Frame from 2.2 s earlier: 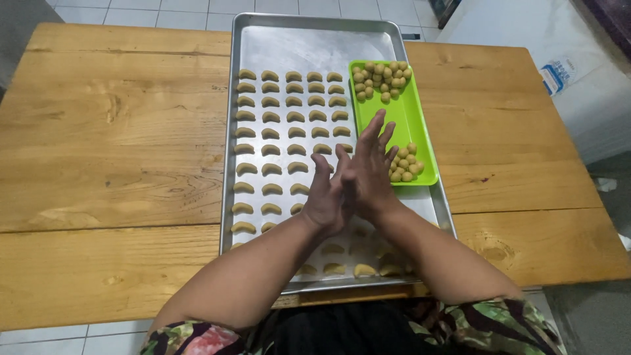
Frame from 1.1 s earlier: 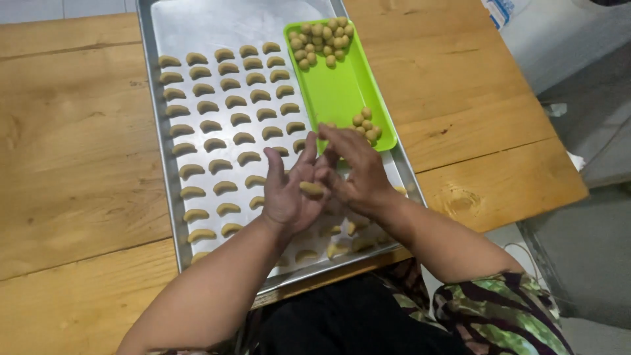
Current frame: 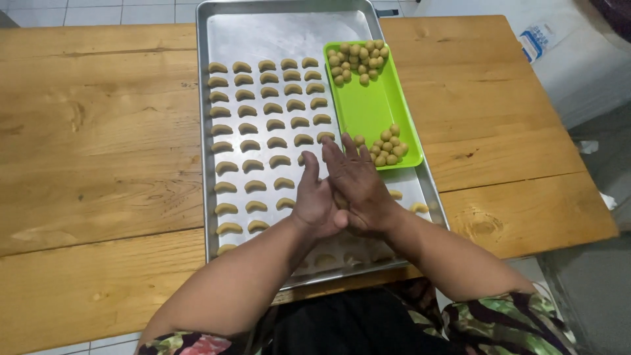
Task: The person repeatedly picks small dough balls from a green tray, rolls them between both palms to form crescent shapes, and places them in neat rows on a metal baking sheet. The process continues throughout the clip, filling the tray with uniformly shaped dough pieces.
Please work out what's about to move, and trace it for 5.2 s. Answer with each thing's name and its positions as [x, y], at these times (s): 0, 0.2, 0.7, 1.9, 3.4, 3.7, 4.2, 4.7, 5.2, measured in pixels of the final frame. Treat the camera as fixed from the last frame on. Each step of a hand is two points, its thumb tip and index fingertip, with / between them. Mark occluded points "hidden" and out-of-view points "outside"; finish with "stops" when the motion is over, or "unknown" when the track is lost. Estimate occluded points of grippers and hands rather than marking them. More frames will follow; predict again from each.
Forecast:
small tan dough piece: [333, 191] [331, 190] [368, 203] [408, 189] [406, 189] [409, 189] stops
small tan dough piece: [359, 141] [359, 141] [359, 141] [359, 141] [359, 141] [359, 141] [359, 141] [345, 159] [328, 181]
left hand: [305, 148]/[367, 152] [281, 145]/[345, 140] [350, 169]/[355, 149] [356, 177]/[359, 163] [343, 163]/[346, 153] [342, 162]/[344, 153] [332, 151]/[335, 143] [322, 142]/[324, 133] [281, 136]/[339, 131]
right hand: [337, 228]/[322, 149] [333, 199]/[340, 166] [363, 206]/[359, 192] [413, 193]/[413, 180] [410, 192]/[411, 182] [418, 196]/[415, 186] [407, 175]/[405, 166] [352, 135]/[354, 129] [324, 163]/[307, 123]

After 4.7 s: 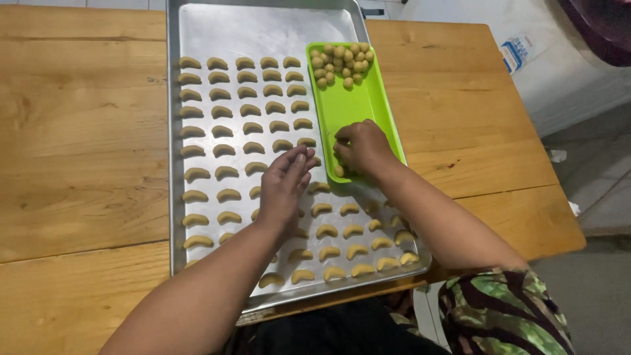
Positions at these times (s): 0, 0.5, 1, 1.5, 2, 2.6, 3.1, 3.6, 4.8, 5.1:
small tan dough piece: [326, 171] [306, 198] hidden hidden hidden hidden hidden hidden [321, 220] [341, 209]
left hand: [302, 157]/[304, 146] [257, 150]/[320, 145] [264, 239]/[305, 141] [257, 167]/[345, 143] [253, 166]/[335, 146] [210, 202]/[275, 182] [212, 211]/[276, 189] [248, 166]/[328, 142] [293, 177]/[317, 149] [337, 206]/[329, 167]
right hand: [334, 146]/[336, 140] [302, 186]/[285, 139] [279, 264]/[294, 164] [295, 180]/[326, 130] [290, 242]/[315, 146] [280, 269]/[301, 165] [305, 198]/[340, 114] [288, 262]/[301, 159] [322, 226]/[319, 216] [334, 227]/[331, 236]

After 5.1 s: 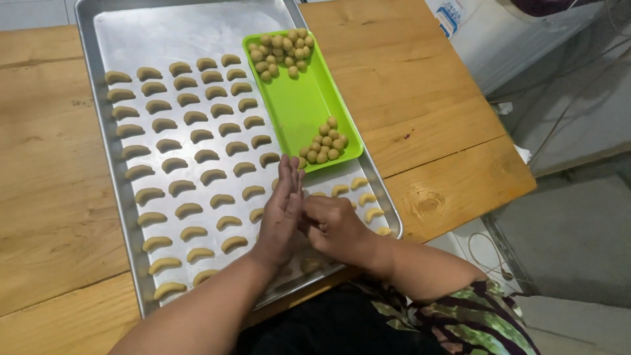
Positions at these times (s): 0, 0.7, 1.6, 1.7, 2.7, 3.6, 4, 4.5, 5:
small tan dough piece: [304, 196] [334, 170] [346, 162] stops
small tan dough piece: [338, 144] [338, 144] [338, 144] [338, 144] [338, 144] [334, 136] [273, 201] hidden hidden
left hand: [296, 195]/[283, 158] [264, 160]/[275, 153] [262, 160]/[276, 154] [261, 160]/[275, 155] [261, 159]/[275, 154] [258, 158]/[275, 153] [254, 158]/[289, 154] [186, 171]/[274, 127] [220, 177]/[282, 134]
right hand: [300, 216]/[298, 225] [339, 172]/[337, 165] [353, 166]/[354, 158] [356, 163]/[356, 155] [357, 168]/[358, 154] [337, 146]/[334, 140] [268, 209]/[266, 198] [248, 196]/[255, 133] [260, 284]/[259, 173]

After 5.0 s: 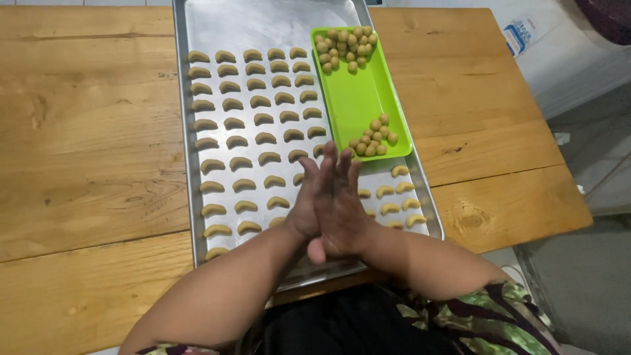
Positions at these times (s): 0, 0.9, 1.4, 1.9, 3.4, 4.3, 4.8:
left hand: [301, 157]/[354, 128] [298, 136]/[350, 125] [292, 153]/[361, 141] [306, 164]/[359, 146] [299, 195]/[342, 127] [338, 167]/[345, 143] [347, 175]/[345, 146]
right hand: [310, 264]/[326, 160] [310, 195]/[358, 121] [319, 253]/[336, 153] [324, 150]/[371, 112] [326, 200]/[349, 116] [348, 212]/[343, 202] [359, 201]/[359, 191]

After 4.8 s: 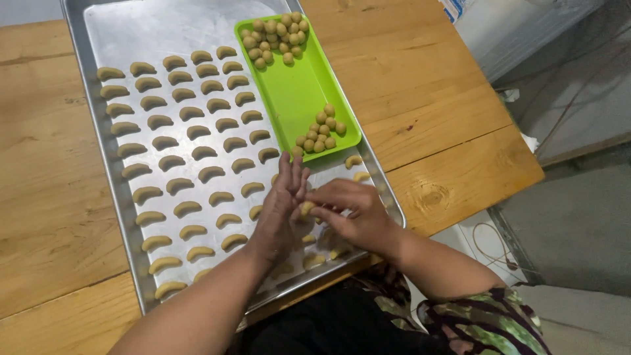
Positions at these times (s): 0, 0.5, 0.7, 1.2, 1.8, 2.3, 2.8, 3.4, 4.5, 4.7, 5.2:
small tan dough piece: [307, 208] [336, 158] [333, 159] [332, 163] stops
left hand: [281, 188]/[283, 152] [278, 168]/[278, 182] [272, 178]/[270, 177] [263, 169]/[272, 150] [267, 167]/[273, 150] [268, 167]/[275, 151] [268, 167]/[275, 151] [262, 160]/[283, 146] [220, 196]/[275, 155] [201, 184]/[284, 130] [246, 256]/[261, 151]
right hand: [306, 209]/[303, 198] [340, 162]/[338, 148] [340, 164]/[336, 152] [338, 169]/[334, 158] [338, 171]/[334, 158] [355, 165]/[349, 160] [355, 138]/[349, 128] [266, 207]/[264, 195] [266, 205]/[288, 114] [261, 257]/[269, 146] [269, 194]/[262, 141]

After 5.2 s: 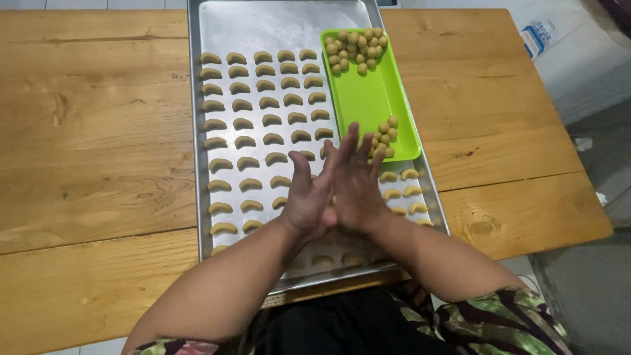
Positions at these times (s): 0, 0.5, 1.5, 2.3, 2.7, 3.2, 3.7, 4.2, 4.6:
left hand: [309, 233]/[336, 146] [306, 228]/[343, 134] [298, 183]/[354, 142] [296, 165]/[351, 143] [299, 175]/[352, 128] [278, 161]/[343, 133] [227, 173]/[284, 153] [233, 199]/[289, 176] [277, 153]/[344, 134]
right hand: [325, 189]/[331, 139] [317, 226]/[348, 133] [323, 200]/[359, 122] [315, 237]/[342, 140] [315, 253]/[331, 154] [326, 211]/[345, 130] [324, 216]/[347, 128] [317, 240]/[332, 144] [331, 205]/[347, 126]

